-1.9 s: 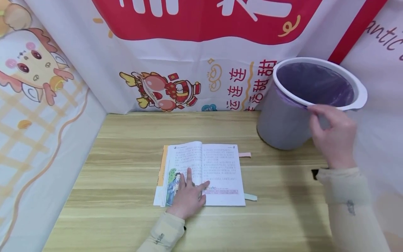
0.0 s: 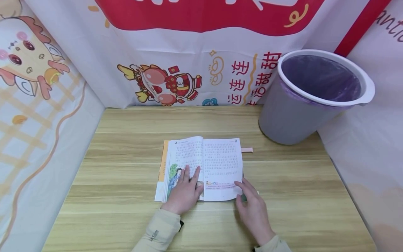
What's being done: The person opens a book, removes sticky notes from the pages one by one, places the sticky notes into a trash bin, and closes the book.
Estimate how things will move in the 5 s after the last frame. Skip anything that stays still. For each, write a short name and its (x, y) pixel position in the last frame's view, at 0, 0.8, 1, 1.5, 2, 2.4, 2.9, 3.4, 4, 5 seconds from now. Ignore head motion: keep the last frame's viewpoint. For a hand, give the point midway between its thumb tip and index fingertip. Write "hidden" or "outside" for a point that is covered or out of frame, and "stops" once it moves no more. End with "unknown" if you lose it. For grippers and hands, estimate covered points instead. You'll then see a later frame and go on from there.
right hand: (234, 189) (243, 190) (242, 192) (240, 184) (214, 181) (203, 181) (194, 185) (186, 190) (182, 193) (205, 194)

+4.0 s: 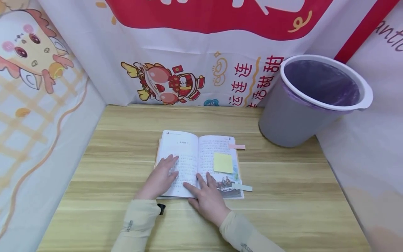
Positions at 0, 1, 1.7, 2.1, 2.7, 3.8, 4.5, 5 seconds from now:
yellow square sticky note: (223, 163) (223, 163) (223, 162) (224, 159) (224, 157) (226, 155) (230, 156) (238, 153)
left hand: (175, 164) (198, 177) (206, 180) stops
right hand: (183, 191) (206, 193) (223, 169) (215, 169) (216, 166) (225, 158) (228, 157) (235, 151)

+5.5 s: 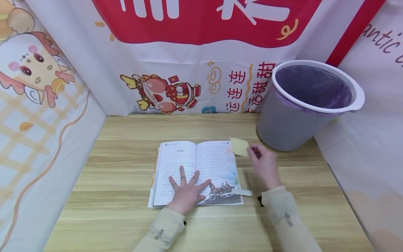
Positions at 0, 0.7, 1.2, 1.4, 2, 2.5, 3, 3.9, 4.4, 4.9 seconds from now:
yellow square sticky note: (239, 147) (268, 142) (301, 127) (316, 117) (343, 80) (331, 81) hidden hidden hidden hidden
right hand: (245, 148) (275, 145) (311, 132) (326, 122) (353, 84) (339, 82) (329, 84) (337, 89) (313, 120) (282, 151)

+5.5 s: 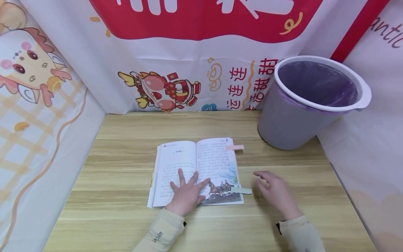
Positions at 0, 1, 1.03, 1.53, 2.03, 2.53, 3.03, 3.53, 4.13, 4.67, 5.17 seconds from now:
pale green sticky tab: (241, 190) (240, 190) (240, 190) (240, 189) (239, 190) (239, 190) (239, 190) (238, 190) (240, 188) (252, 184) (270, 179)
right hand: (252, 176) (240, 187) (240, 188) (240, 189) (240, 189) (240, 191) (241, 191) (241, 191) (243, 189) (255, 185) (272, 181)

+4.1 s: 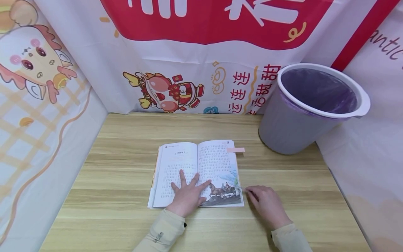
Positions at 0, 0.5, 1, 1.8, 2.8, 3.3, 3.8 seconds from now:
pale green sticky tab: (241, 190) (253, 187) (271, 181) (287, 175) (317, 146) (358, 114) (370, 94)
right hand: (244, 191) (255, 188) (273, 184) (289, 180) (324, 153) (364, 121) (370, 91)

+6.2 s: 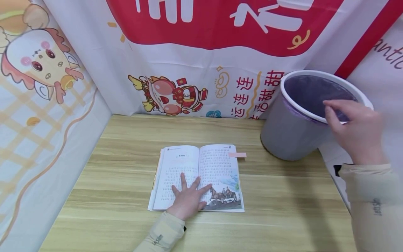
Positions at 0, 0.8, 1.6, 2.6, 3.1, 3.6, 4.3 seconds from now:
right hand: (323, 104) (285, 140) (262, 168) (251, 177) (247, 178) (245, 169) (236, 156)

